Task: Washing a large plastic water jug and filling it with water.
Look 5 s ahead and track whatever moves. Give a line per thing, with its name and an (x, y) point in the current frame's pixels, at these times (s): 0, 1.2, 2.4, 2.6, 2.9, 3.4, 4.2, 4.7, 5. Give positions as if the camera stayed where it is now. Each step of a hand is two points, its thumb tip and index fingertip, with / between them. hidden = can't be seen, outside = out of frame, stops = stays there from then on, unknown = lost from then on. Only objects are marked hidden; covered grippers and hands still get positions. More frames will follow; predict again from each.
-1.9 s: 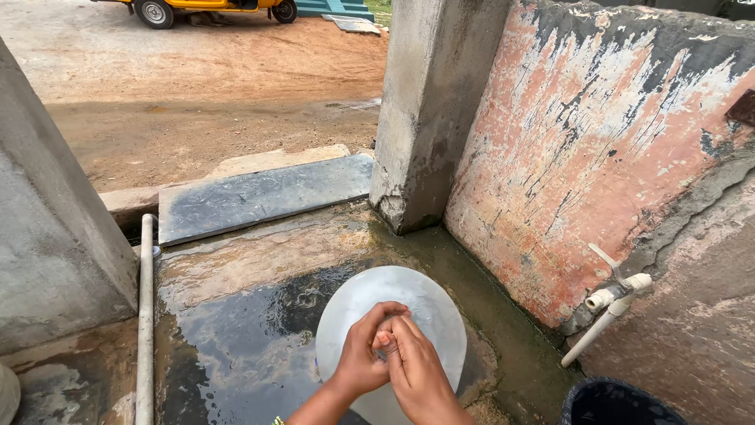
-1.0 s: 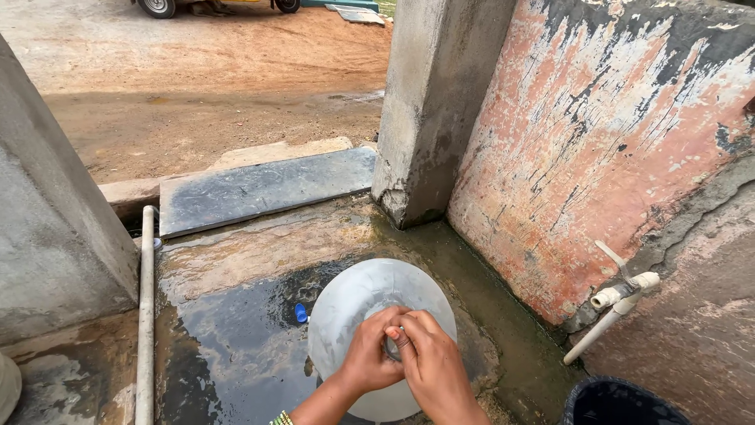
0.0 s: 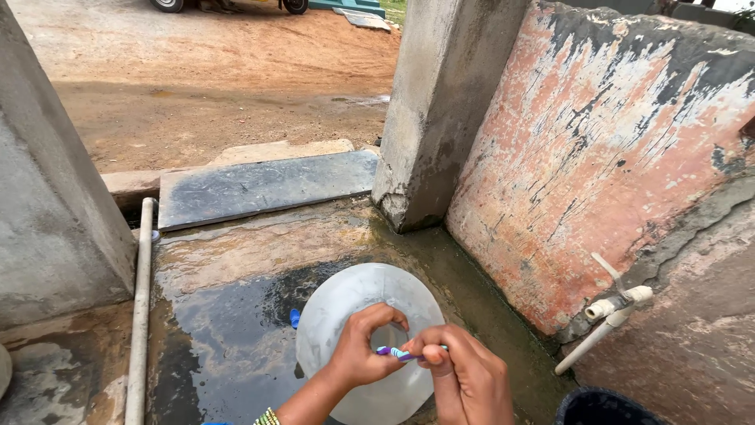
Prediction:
large translucent plastic water jug: (372, 341) (376, 343) (391, 342) (374, 349) (373, 348) (375, 348) (380, 349) (373, 338) (389, 343)
purple and teal toothbrush: (407, 353) (388, 345) (392, 337) (399, 337) (399, 337) (425, 348) (418, 357) (402, 332) (395, 339)
left hand: (410, 348)/(400, 328) (403, 352)/(398, 318) (416, 346)/(408, 317) (407, 368)/(406, 329) (416, 352)/(407, 333) (420, 363)/(416, 339) (418, 364)/(414, 336) (407, 342)/(403, 306) (419, 352)/(420, 327)
right hand: (432, 338)/(421, 351) (394, 343)/(392, 329) (396, 336)/(393, 327) (406, 329)/(401, 328) (406, 328)/(404, 326) (453, 324)/(439, 331) (432, 347)/(426, 353) (408, 320)/(407, 324) (398, 335)/(403, 336)

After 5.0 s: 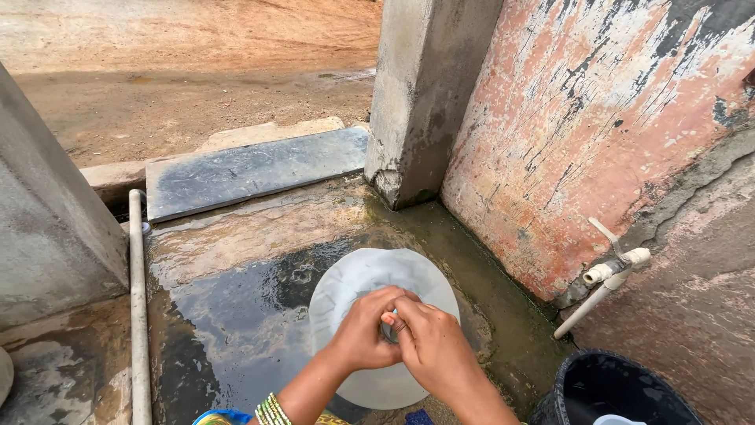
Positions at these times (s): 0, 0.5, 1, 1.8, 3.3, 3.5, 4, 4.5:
large translucent plastic water jug: (385, 327) (382, 330) (386, 324) (371, 342) (369, 333) (373, 332) (376, 336) (379, 331)
purple and teal toothbrush: (390, 322) (401, 322) (399, 314) (417, 330) (388, 324) (384, 323) (388, 336) (390, 323)
left hand: (415, 334)/(415, 309) (406, 343)/(408, 313) (403, 333)/(398, 289) (426, 356)/(420, 323) (400, 358)/(409, 280) (410, 341)/(413, 306) (406, 354)/(408, 326) (411, 335)/(396, 299)
right hand: (393, 319)/(398, 319) (412, 311)/(410, 310) (403, 302)/(403, 302) (427, 311)/(420, 316) (388, 315)/(390, 314) (385, 318)/(387, 317) (394, 329)/(393, 324) (387, 307)/(390, 309)

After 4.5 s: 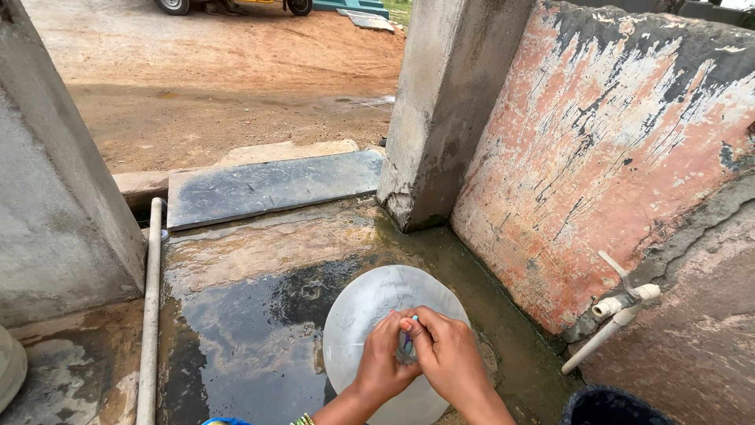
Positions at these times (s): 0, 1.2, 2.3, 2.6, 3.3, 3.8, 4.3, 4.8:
purple and teal toothbrush: (409, 336) (430, 336) (416, 332) (409, 344) (417, 345) (435, 349) (409, 344) (414, 350)
left hand: (427, 351)/(415, 314) (437, 360)/(429, 326) (425, 340)/(414, 307) (420, 384)/(438, 313) (431, 356)/(429, 332) (427, 363)/(429, 335) (430, 362)/(431, 339) (425, 361)/(421, 324)
right hand: (407, 320)/(409, 323) (447, 319)/(435, 325) (416, 321)/(418, 326) (407, 329)/(413, 337) (431, 335)/(427, 333) (468, 326)/(450, 338) (414, 337)/(414, 338) (431, 332)/(425, 339)

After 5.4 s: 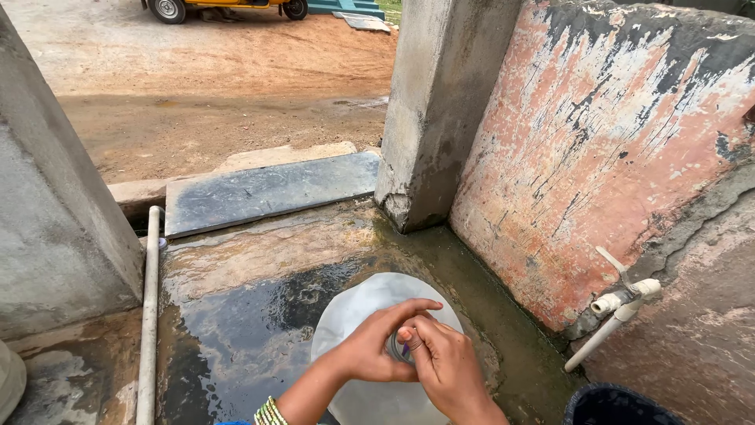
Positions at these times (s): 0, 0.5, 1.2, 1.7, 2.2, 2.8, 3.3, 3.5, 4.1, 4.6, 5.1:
large translucent plastic water jug: (388, 352) (396, 351) (393, 351) (404, 342) (382, 348) (383, 347) (383, 347) (390, 346) (395, 351) stops
purple and teal toothbrush: (406, 347) (410, 355) (425, 352) (416, 338) (399, 345) (420, 346) (440, 351) (408, 346) (402, 342) (411, 351) (416, 357)
left hand: (425, 374)/(438, 310) (438, 357)/(434, 342) (431, 363)/(433, 336) (437, 349)/(432, 316) (424, 352)/(429, 323) (424, 367)/(419, 340) (419, 368)/(424, 340) (428, 360)/(423, 324) (436, 356)/(437, 316) (430, 362)/(429, 334) (429, 375)/(428, 345)
right hand: (410, 330)/(407, 331) (416, 337)/(417, 336) (441, 330)/(435, 340) (421, 321)/(415, 311) (402, 338)/(400, 336) (437, 330)/(431, 327) (471, 332)/(455, 341) (411, 328)/(410, 328) (406, 333)/(406, 333) (416, 343)/(415, 339) (432, 336)/(432, 344)

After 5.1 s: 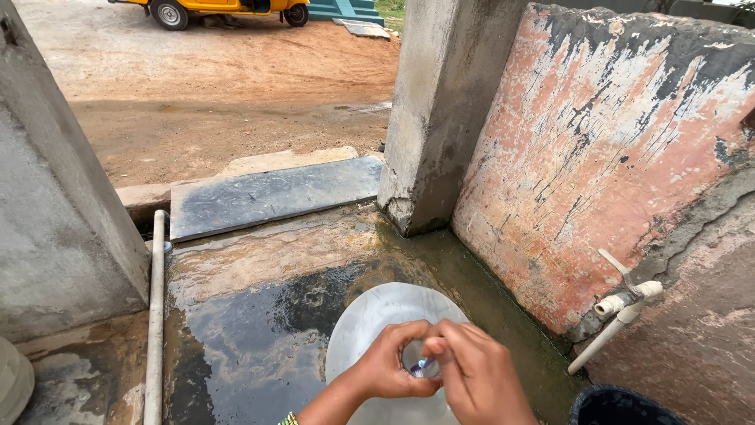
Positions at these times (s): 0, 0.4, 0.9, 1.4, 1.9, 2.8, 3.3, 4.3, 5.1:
large translucent plastic water jug: (401, 359) (403, 356) (394, 356) (399, 359) (406, 358) (408, 352) (382, 356) (381, 351) (388, 353)
purple and teal toothbrush: (423, 362) (416, 354) (406, 365) (421, 377) (415, 365) (414, 342) (404, 357) (415, 344) (411, 345)
left hand: (435, 381)/(434, 351) (442, 363)/(426, 328) (420, 387)/(432, 334) (432, 392)/(431, 359) (433, 389)/(431, 359) (436, 365)/(419, 326) (422, 383)/(430, 309) (421, 354)/(420, 334) (434, 367)/(423, 346)
right hand: (439, 341)/(439, 350) (416, 340)/(420, 341) (407, 351)/(411, 351) (433, 376)/(432, 364) (420, 346)/(424, 344) (415, 335)/(419, 341) (407, 343)/(411, 352) (427, 333)/(422, 335) (414, 344)/(414, 345)

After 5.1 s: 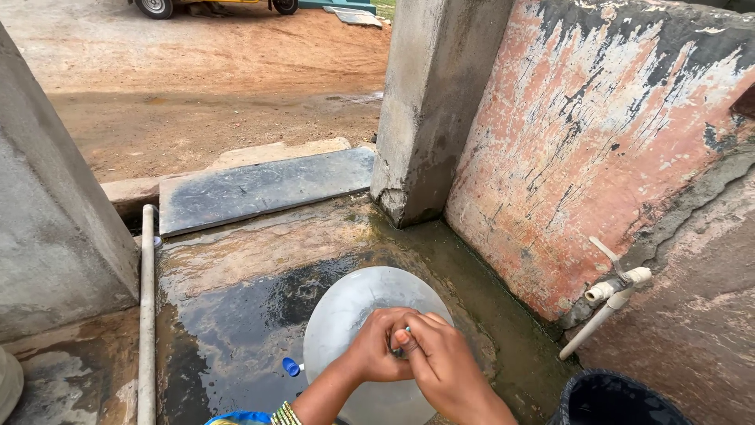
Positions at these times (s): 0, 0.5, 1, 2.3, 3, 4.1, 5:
purple and teal toothbrush: (402, 338) (411, 330) (402, 334) (385, 347) (396, 341) (409, 339) (414, 357)
left hand: (426, 358)/(415, 338) (422, 343)/(411, 313) (422, 365)/(421, 299) (420, 352)/(410, 338) (421, 353)/(424, 309) (417, 347)/(409, 309) (439, 376)/(435, 349)
right hand: (405, 337)/(405, 338) (407, 319)/(412, 324) (398, 328)/(401, 328) (401, 353)/(399, 346) (395, 338)/(402, 341) (408, 336)/(413, 336) (418, 334)/(427, 334)

